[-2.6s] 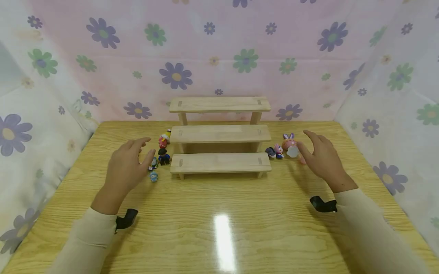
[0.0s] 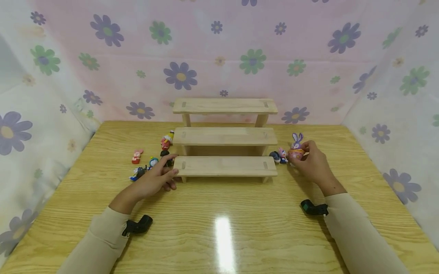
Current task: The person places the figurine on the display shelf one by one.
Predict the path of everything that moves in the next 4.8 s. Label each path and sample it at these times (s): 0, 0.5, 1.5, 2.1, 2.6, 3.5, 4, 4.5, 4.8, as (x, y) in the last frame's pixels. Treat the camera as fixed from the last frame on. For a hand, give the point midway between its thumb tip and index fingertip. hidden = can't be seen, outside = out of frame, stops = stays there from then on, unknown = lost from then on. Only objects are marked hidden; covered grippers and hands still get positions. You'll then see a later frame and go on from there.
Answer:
purple bunny figurine: (296, 151) (304, 140) (305, 133) (295, 128) (277, 122) (238, 118) (216, 125) (206, 125) (200, 125)
right hand: (301, 152) (310, 138) (306, 133) (297, 129) (279, 124) (239, 120) (217, 126) (207, 127) (202, 128)

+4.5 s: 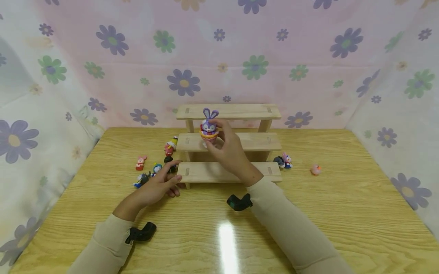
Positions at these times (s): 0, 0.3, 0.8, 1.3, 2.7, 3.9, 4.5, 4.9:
purple bunny figurine: (209, 130) (204, 131) (197, 132) (196, 133) (192, 132) stops
right hand: (210, 132) (205, 134) (201, 135) (202, 135) (197, 138) (239, 148) (259, 150) (278, 146)

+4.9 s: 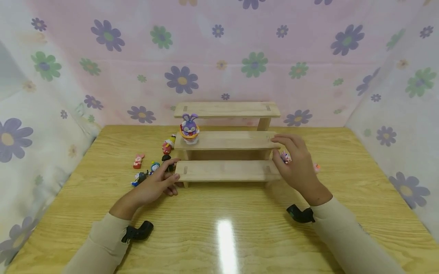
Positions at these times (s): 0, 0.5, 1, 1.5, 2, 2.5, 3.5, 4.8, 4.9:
dark blue shark figurine: (278, 160) (278, 160) (278, 160) (279, 160) (281, 160) (281, 159) (283, 154) (287, 139) (286, 138)
right hand: (277, 145) (294, 144) (284, 154) (282, 161) (283, 161) (283, 161) (287, 152) (293, 137) (292, 136)

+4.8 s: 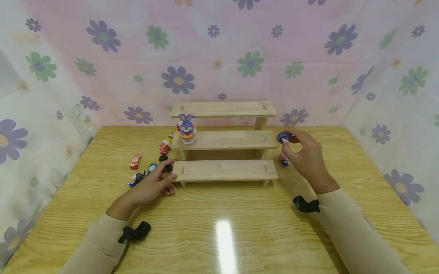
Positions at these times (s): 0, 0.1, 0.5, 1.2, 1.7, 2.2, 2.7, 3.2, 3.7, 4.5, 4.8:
dark blue shark figurine: (283, 138) (281, 137) (272, 136) (251, 132) (235, 132) (222, 132) (213, 134) (208, 135) stops
right hand: (289, 136) (288, 135) (278, 134) (255, 132) (238, 130) (224, 129) (216, 130) (211, 133) (209, 137) stops

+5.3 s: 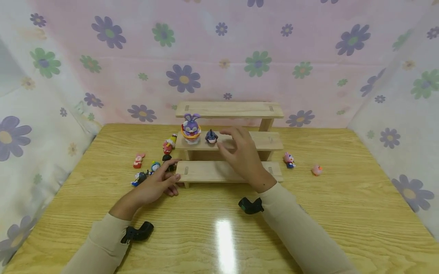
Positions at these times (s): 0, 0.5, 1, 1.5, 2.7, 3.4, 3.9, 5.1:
right hand: (223, 138) (244, 146) (267, 145) (289, 142) (294, 152) (290, 155) (288, 157) (287, 158)

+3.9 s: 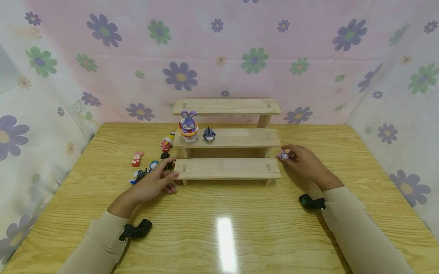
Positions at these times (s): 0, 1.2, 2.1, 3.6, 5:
small pink and blue figurine: (284, 156) (283, 156) (288, 146) (268, 130) (235, 129)
right hand: (286, 154) (285, 155) (290, 145) (271, 128) (239, 128)

